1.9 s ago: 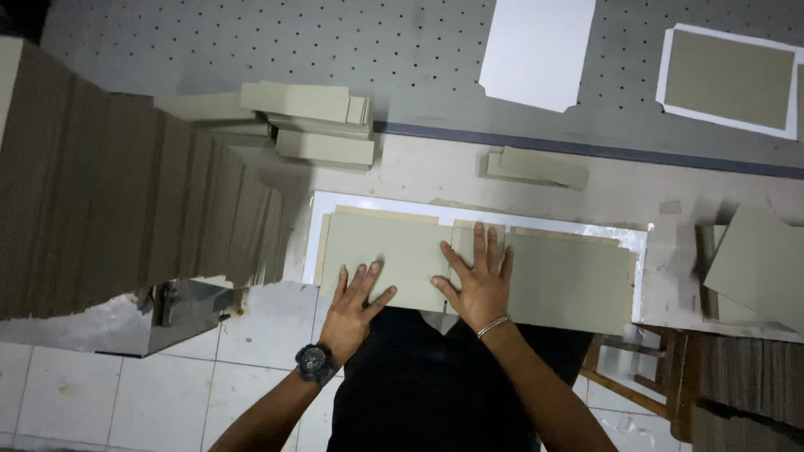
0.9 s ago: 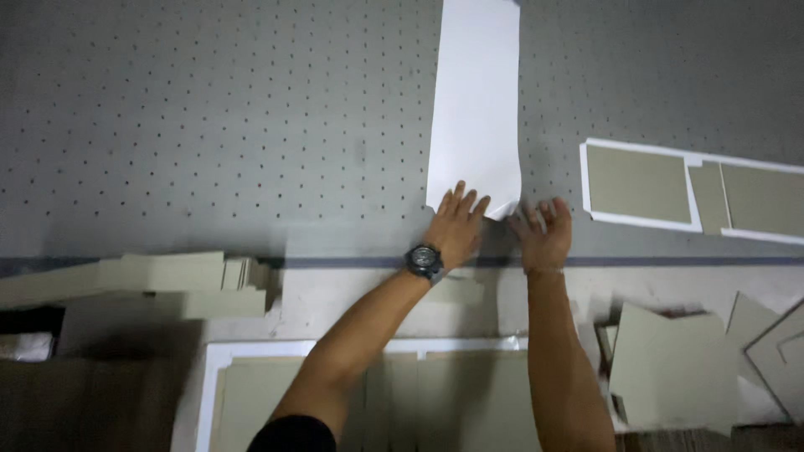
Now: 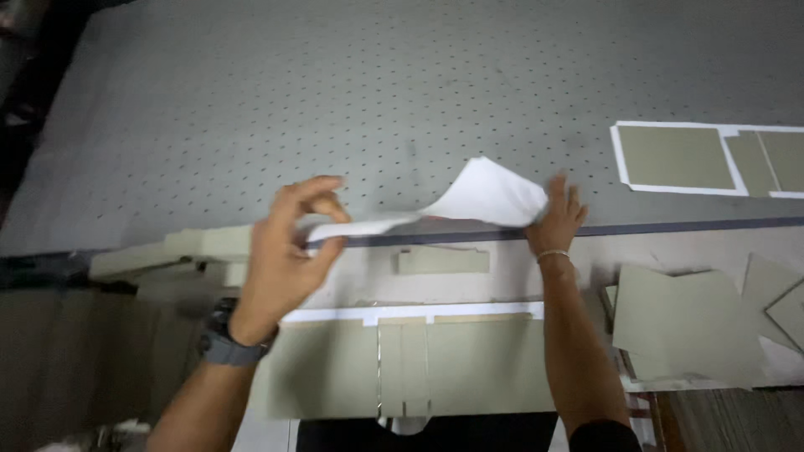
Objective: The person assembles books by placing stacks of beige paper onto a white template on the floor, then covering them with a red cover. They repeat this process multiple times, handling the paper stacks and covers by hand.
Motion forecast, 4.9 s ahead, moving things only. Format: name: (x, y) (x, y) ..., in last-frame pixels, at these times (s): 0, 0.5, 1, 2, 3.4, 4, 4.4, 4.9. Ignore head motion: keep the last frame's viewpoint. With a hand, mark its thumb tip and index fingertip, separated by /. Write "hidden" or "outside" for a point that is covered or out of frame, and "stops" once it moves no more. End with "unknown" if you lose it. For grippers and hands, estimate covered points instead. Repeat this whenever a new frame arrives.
red cover sheet with white back: (446, 207) (378, 259) (415, 345) (398, 376) (405, 367) (406, 365) (399, 373) (399, 371)
left hand: (341, 235)/(340, 179) (191, 293)/(152, 278) (227, 347)/(236, 311) (267, 364)/(273, 326) (282, 349)/(276, 329) (300, 348)/(270, 328) stops
right hand: (529, 214)/(554, 177) (583, 234)/(604, 202) (643, 293)/(653, 326) (596, 346)/(591, 336) (558, 329)/(554, 319) (311, 371)/(325, 331) (487, 344)/(512, 313) (370, 355)/(393, 319)

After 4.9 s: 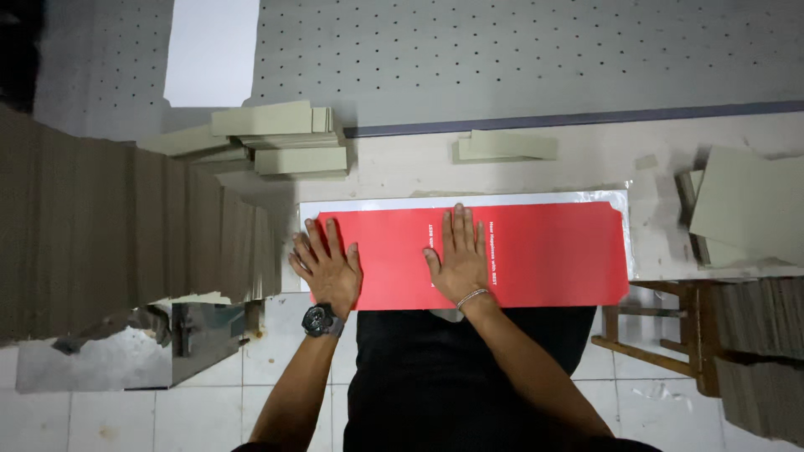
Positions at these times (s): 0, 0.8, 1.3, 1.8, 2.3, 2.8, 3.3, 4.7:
red cover sheet with white back: (465, 255) (463, 254) (481, 224) outside stops
large beige board panel: hidden hidden (379, 236) (551, 22) stops
large beige board panel: hidden hidden (573, 224) (713, 14) stops
narrow beige spine strip: hidden hidden hidden hidden hidden (514, 137) (451, 255) (456, 251)
narrow beige spine strip: hidden hidden hidden hidden (513, 145) (586, 196) (481, 255) (479, 251)
left hand: (355, 242)/(329, 218) (363, 298)/(366, 272) (307, 257)/(306, 243) (380, 11)/outside (482, 154)/(473, 121) (489, 160)/(485, 135) (454, 278)/(449, 296) (469, 302)/(454, 231)
right hand: (425, 249)/(446, 214) (566, 298)/(575, 260) (663, 249)/(653, 233) (795, 7)/outside (542, 162)/(545, 133) (575, 236)/(600, 210) (472, 288)/(481, 260) (478, 260)/(490, 224)

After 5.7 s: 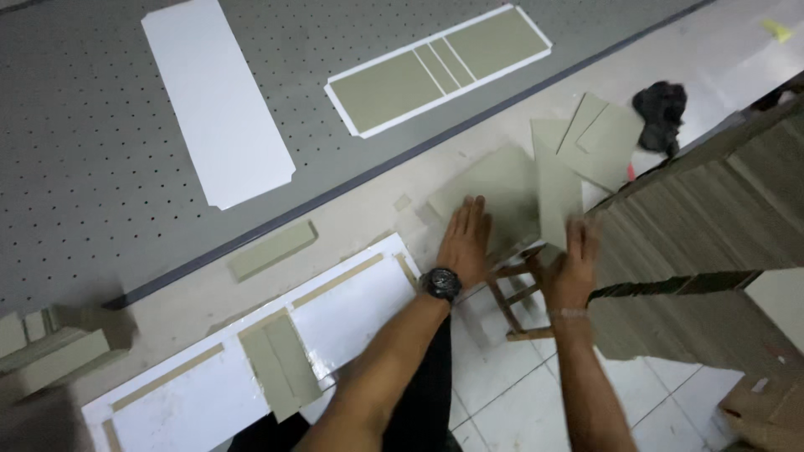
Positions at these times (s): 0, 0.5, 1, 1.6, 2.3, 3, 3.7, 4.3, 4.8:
narrow beige spine strip: (268, 370) (268, 370) (268, 370) (268, 370) (261, 364) (276, 356) stops
narrow beige spine strip: (294, 359) (294, 359) (294, 359) (294, 359) (277, 352) (292, 345) (292, 351) stops
large beige board panel: (558, 188) (598, 324) (379, 325) (361, 313) (348, 316) (348, 316) (351, 314) (357, 312) (373, 304)
large beige board panel: (490, 198) (498, 202) (240, 311) (199, 417) (204, 409) (211, 408) (187, 416) (200, 406) (195, 410)
left hand: (500, 252)/(481, 211) (464, 220)/(465, 211) (170, 403)/(205, 340) outside outside/(186, 438) outside/(187, 434) (231, 402)/(202, 373) (257, 379)/(222, 348) (254, 377)/(219, 344)
right hand: (565, 247)/(574, 212) (554, 341)/(566, 336) (378, 358)/(381, 355) (362, 346)/(373, 340) (243, 408)/(239, 371) (246, 402)/(242, 358) (274, 366)/(267, 330) (275, 365)/(269, 325) (341, 318)/(344, 284)

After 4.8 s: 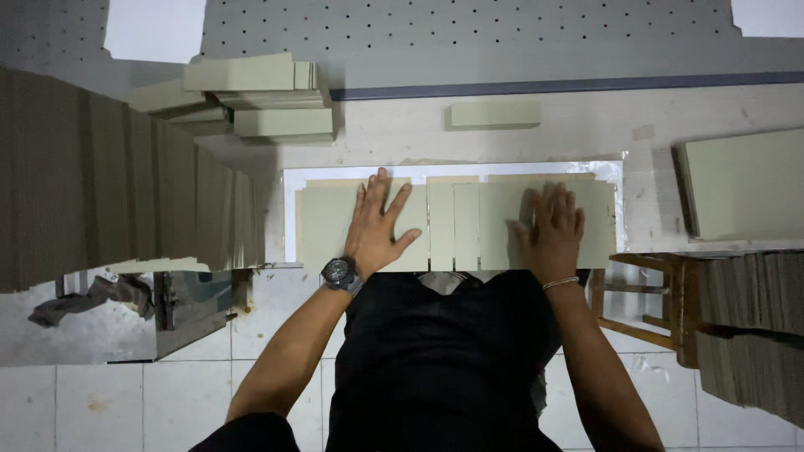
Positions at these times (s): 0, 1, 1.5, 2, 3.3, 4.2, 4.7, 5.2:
red cover sheet with white back: (156, 28) (156, 28) (156, 28) (156, 28) outside outside (382, 92) (441, 233)
left hand: (421, 230)/(410, 184) (454, 232)/(451, 188) (451, 227)/(447, 182) (400, 178)/(387, 142) (362, 50)/(347, 15) (334, 165)/(324, 137) (214, 187)/(181, 179) (301, 201)/(294, 196)
right hand: (515, 221)/(536, 191) (457, 239)/(463, 199) (456, 239)/(463, 198) (464, 184)/(478, 153) (434, 11)/(419, 24) (509, 53)/(534, 0) (613, 65)/(648, 13) (669, 172)/(663, 194)

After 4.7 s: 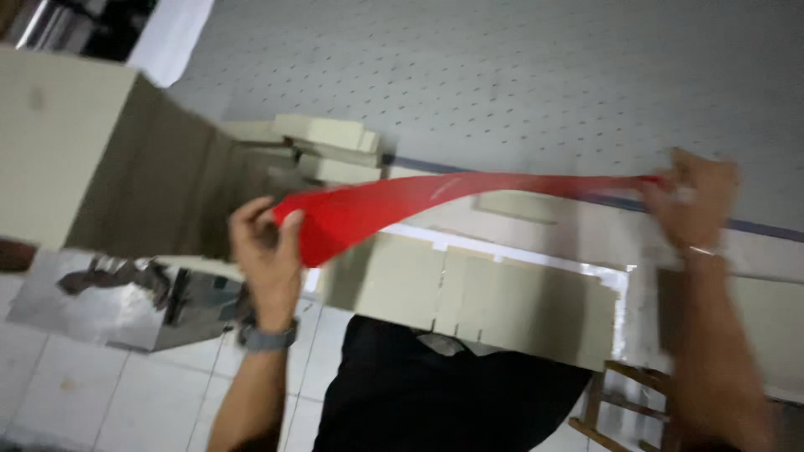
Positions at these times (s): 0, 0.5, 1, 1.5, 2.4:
red cover sheet with white back: (459, 188) (466, 295) (421, 288) (419, 271) (497, 260)
left hand: (291, 215)/(268, 203) (346, 241)/(342, 235) (342, 246)/(348, 233) stops
right hand: (636, 189)/(670, 156) (680, 293)/(673, 312) (654, 314)/(657, 306) (650, 313)/(649, 304) (605, 296)/(611, 288)

